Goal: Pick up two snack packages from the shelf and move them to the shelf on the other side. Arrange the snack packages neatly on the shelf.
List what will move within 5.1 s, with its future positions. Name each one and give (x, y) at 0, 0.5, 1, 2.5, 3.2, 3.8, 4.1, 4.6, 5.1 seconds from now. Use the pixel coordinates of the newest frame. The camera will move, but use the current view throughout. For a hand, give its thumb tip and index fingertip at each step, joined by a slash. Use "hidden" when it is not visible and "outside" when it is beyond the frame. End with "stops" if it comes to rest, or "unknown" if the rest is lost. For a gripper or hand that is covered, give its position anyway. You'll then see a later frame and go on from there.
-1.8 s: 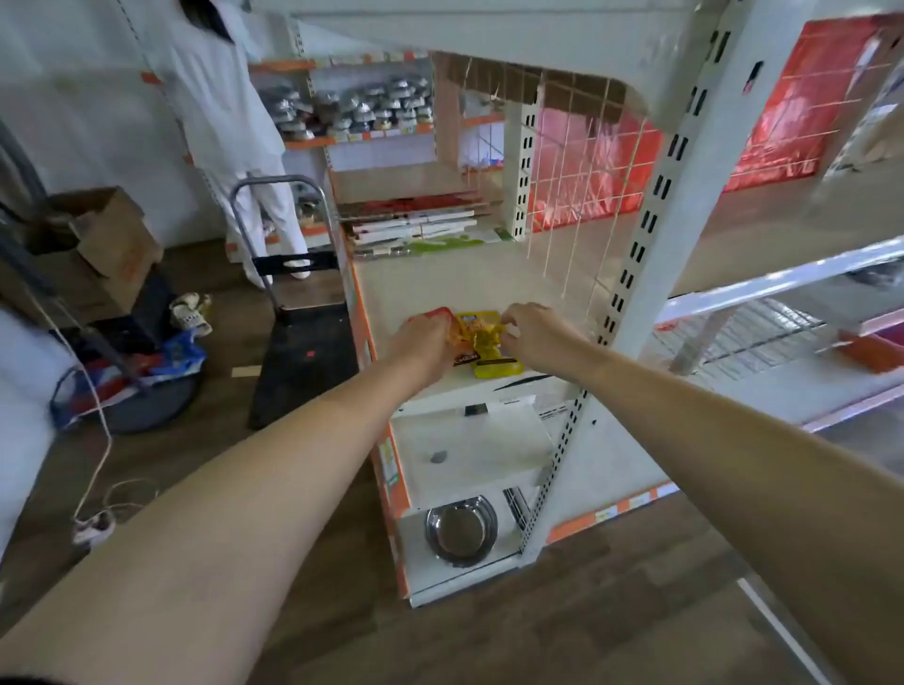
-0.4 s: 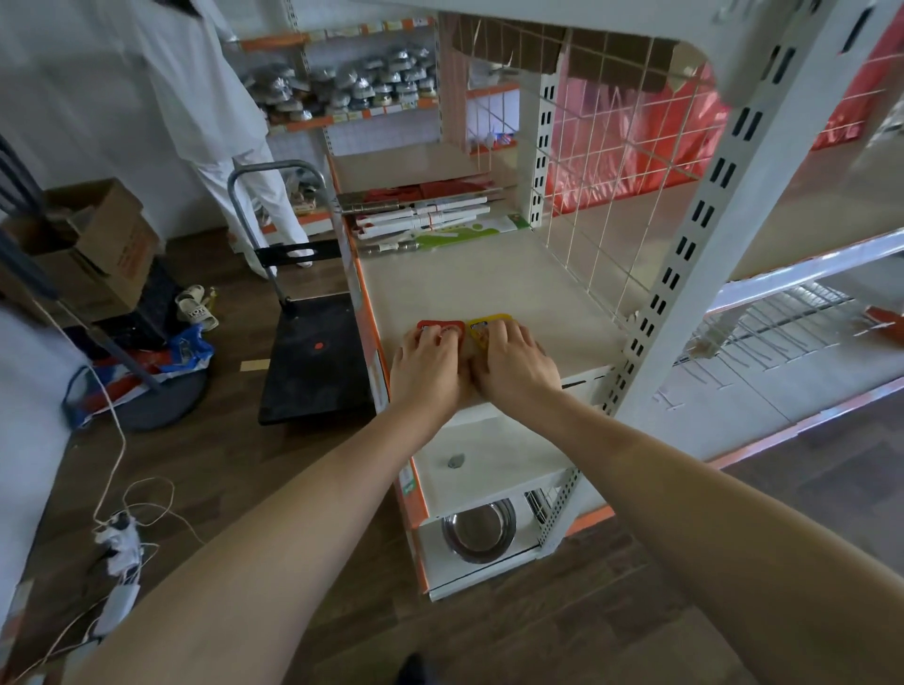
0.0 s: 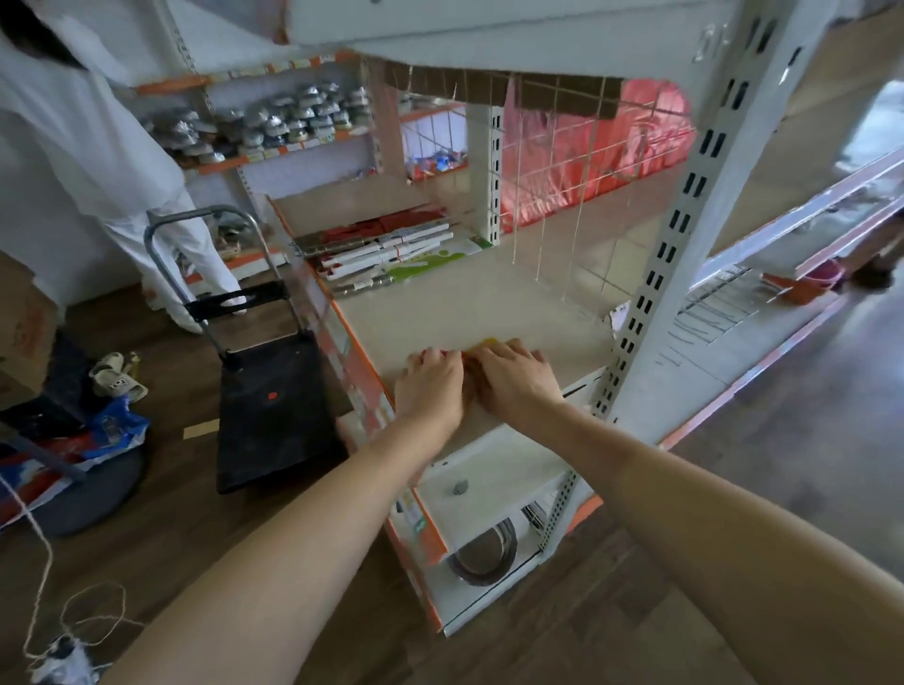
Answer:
yellow-green snack package: (483, 347) (492, 360) (607, 381) hidden hidden hidden hidden hidden hidden
left hand: (446, 373)/(451, 358) (467, 387)/(461, 375) (589, 410)/(602, 393) unknown
right hand: (473, 376)/(468, 356) (497, 381)/(490, 365) (602, 392)/(604, 394) unknown

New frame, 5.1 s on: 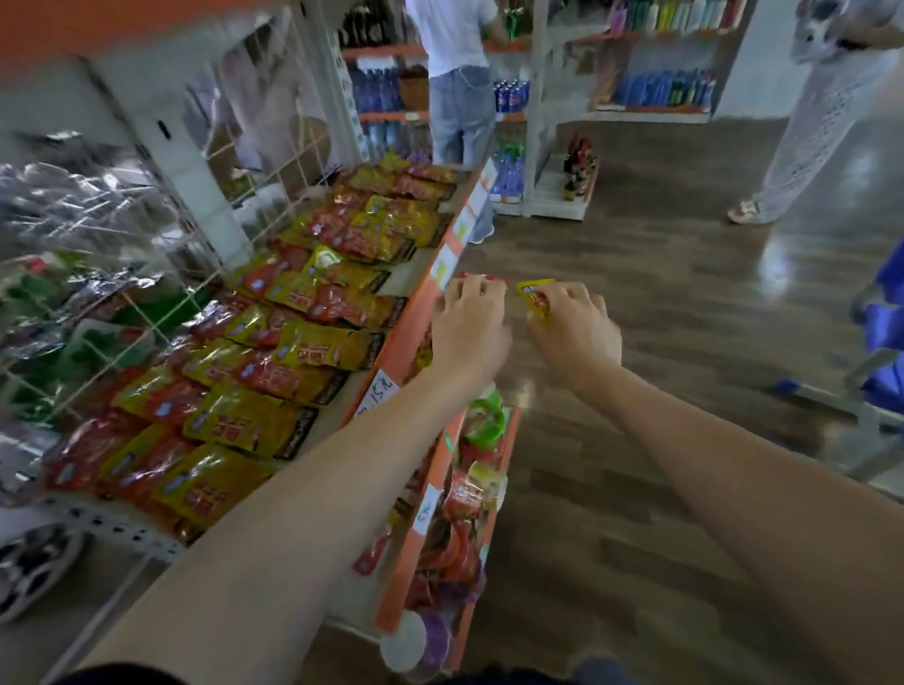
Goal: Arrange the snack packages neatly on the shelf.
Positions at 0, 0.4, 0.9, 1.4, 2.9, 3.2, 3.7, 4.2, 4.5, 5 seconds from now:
red and orange snack package: (473, 280) (419, 285) (351, 292) (338, 279) (358, 285) stops
yellow-green snack package: (534, 294) (430, 259) (350, 273) (336, 264) (386, 258) stops
yellow Konchew snack package: hidden hidden hidden hidden hidden hidden (144, 416) (144, 416) (144, 416) (118, 421)
left hand: (501, 307)/(497, 289) (427, 267)/(407, 259) (357, 295)/(332, 281) (339, 265)/(286, 266) (318, 287)/(293, 286) (204, 423)/(165, 425) (137, 469)/(100, 486) (87, 470)/(82, 479) (104, 470)/(118, 471) (117, 469)/(108, 476)
right hand: (541, 309)/(541, 292) (441, 269)/(442, 245) (368, 280)/(360, 246) (339, 270)/(334, 230) (364, 260)/(348, 244) (309, 291)/(289, 296) (177, 436)/(150, 426) (187, 435)/(159, 444) (143, 415)/(119, 421) (106, 420)/(112, 427)

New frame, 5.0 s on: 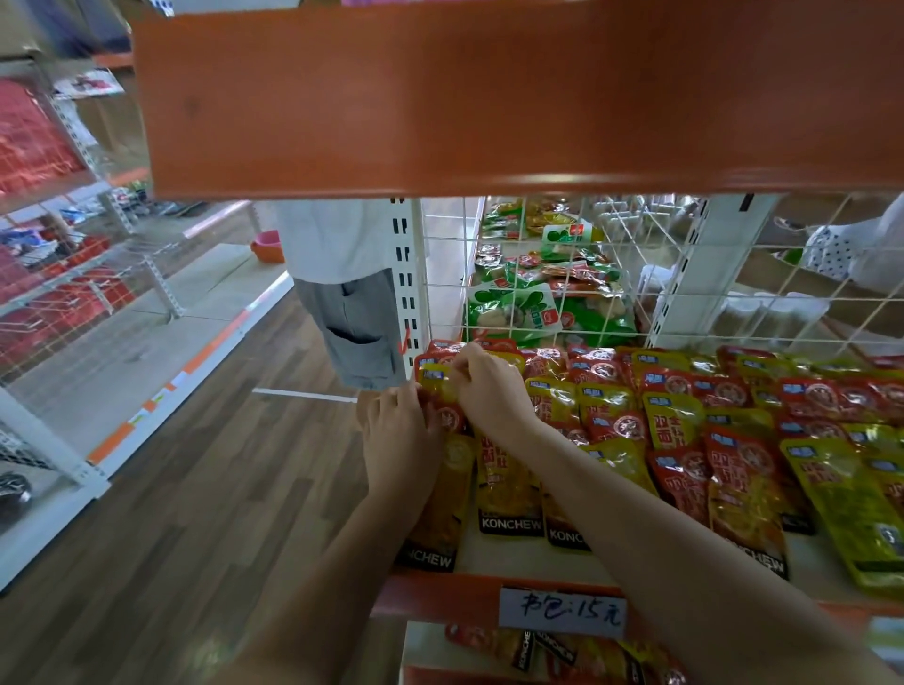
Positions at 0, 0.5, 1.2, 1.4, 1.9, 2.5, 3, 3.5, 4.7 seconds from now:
yellow Konchew snack package: (438, 384) (555, 364) (612, 432) stops
yellow Konchew snack package: (442, 504) (442, 504) (441, 501) (437, 503) (439, 502) (444, 499) (435, 464) (514, 417) (579, 422)
left hand: (426, 397)/(423, 392) (424, 400)/(418, 388) (413, 401)/(414, 386) (410, 408)/(409, 386) (406, 405)/(412, 387) (411, 405)/(408, 382) (417, 374)/(418, 380) (487, 371)/(488, 370) (418, 390)/(413, 375)
right hand: (456, 365)/(454, 371) (567, 296)/(557, 294) (442, 454)/(447, 407) (421, 491)/(434, 416) (418, 488)/(426, 408) (452, 437)/(444, 406) (469, 392)/(452, 389) (505, 388)/(518, 366) (498, 386)/(486, 370)

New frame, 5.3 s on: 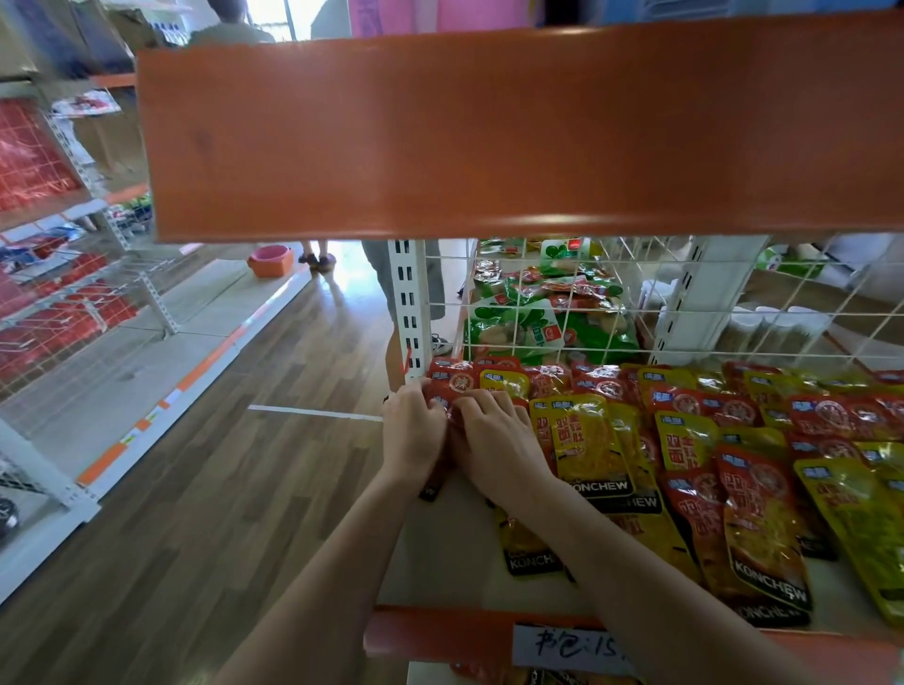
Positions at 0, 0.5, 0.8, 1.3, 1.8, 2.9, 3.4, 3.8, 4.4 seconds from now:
yellow Konchew snack package: (504, 384) (504, 384) (504, 384) (504, 384) (504, 384) (515, 378) (593, 346) (615, 421) (631, 435)
left hand: (432, 400)/(429, 378) (429, 400)/(417, 397) (417, 430)/(414, 428) (420, 411)/(434, 404) (428, 408)/(431, 399) (503, 404)/(499, 384) (500, 412)/(498, 384) (507, 416)/(511, 385) (503, 409)/(505, 378)
right hand: (447, 421)/(451, 399) (444, 439)/(459, 383) (440, 446)/(454, 391) (452, 432)/(453, 406) (468, 404)/(464, 399) (512, 383)/(526, 367) (623, 305)/(621, 301) (619, 369)/(620, 362) (519, 425)/(523, 405)

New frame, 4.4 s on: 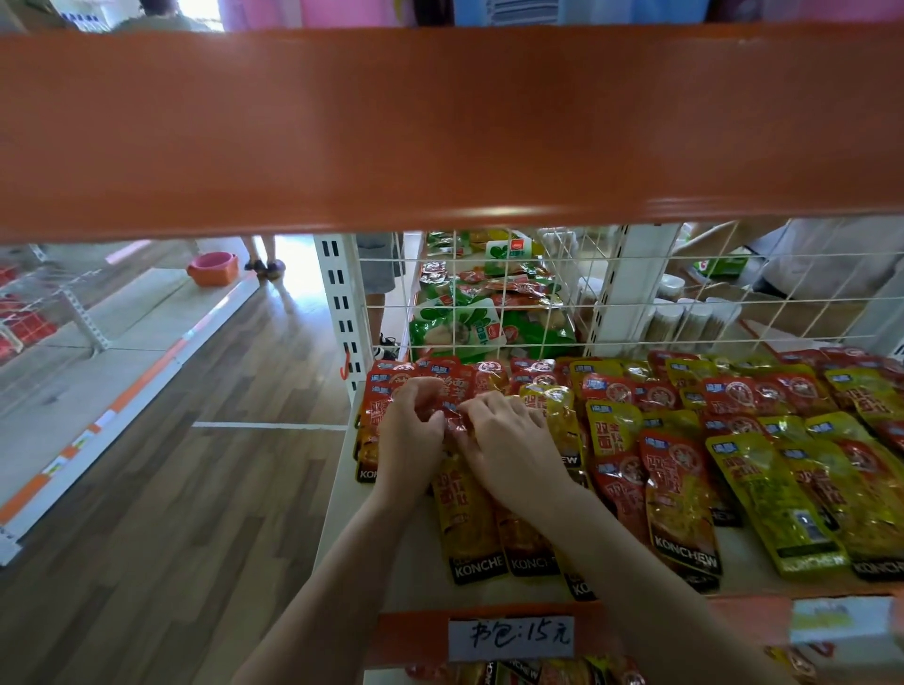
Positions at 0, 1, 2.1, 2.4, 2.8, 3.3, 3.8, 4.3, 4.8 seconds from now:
red Konchew snack package: (453, 424) (438, 401) (388, 463) (391, 466) (382, 474) (375, 485) (372, 493) stops
left hand: (441, 408)/(442, 377) (410, 360)/(420, 359) (377, 428)/(371, 407) (383, 433)/(371, 406) (369, 398)/(366, 381) (399, 383)/(405, 378) (395, 383)/(398, 373) (353, 390)/(358, 385) (356, 400)/(360, 404)
right hand: (455, 423)/(460, 402) (489, 408)/(486, 413) (403, 430)/(400, 412) (403, 432)/(406, 416) (401, 431)/(404, 419) (356, 466)/(384, 409) (355, 477)/(379, 417) (365, 463)/(384, 435) (388, 428)/(389, 409)

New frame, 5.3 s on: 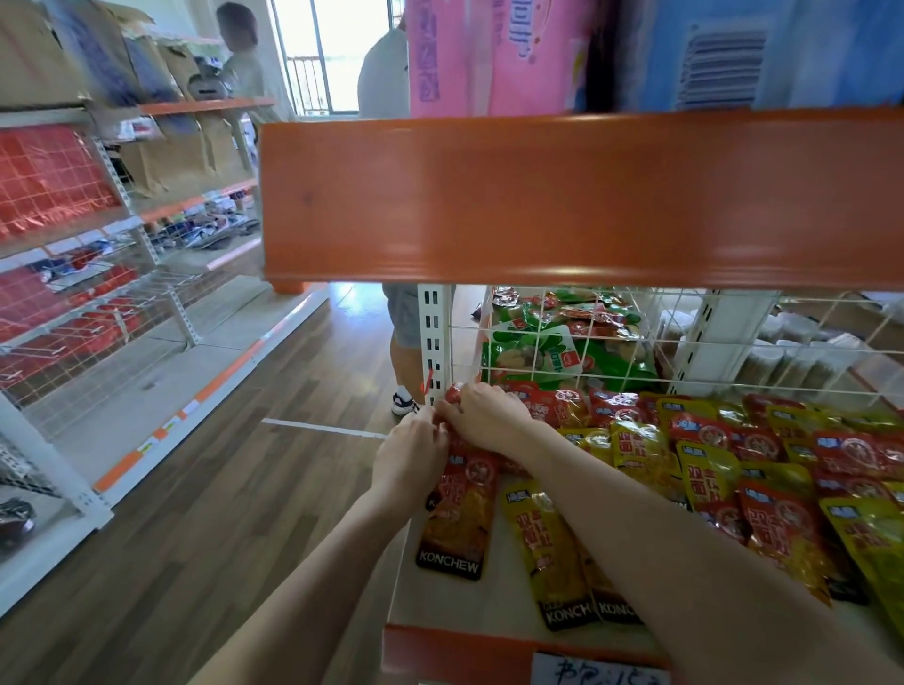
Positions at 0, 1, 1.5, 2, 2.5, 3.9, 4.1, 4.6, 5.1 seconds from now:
red snack package with white lettering: (531, 404) (531, 404) (531, 404) (531, 404) (520, 434) (549, 381) (507, 455) (457, 549) (452, 550)
left hand: (439, 417)/(438, 417) (448, 424)/(445, 423) (432, 447)/(434, 445) (443, 447)/(442, 431) (454, 425)/(451, 410) (474, 398)/(486, 381) (447, 435)/(447, 421) (450, 465)/(440, 455) (452, 446)/(447, 444)
right hand: (436, 399)/(464, 407) (486, 440)/(488, 437) (476, 471)/(484, 454) (473, 477)/(471, 444) (523, 430)/(524, 412) (577, 328)/(573, 328) (517, 382)/(512, 385) (467, 476)/(462, 465) (454, 498)/(458, 468)

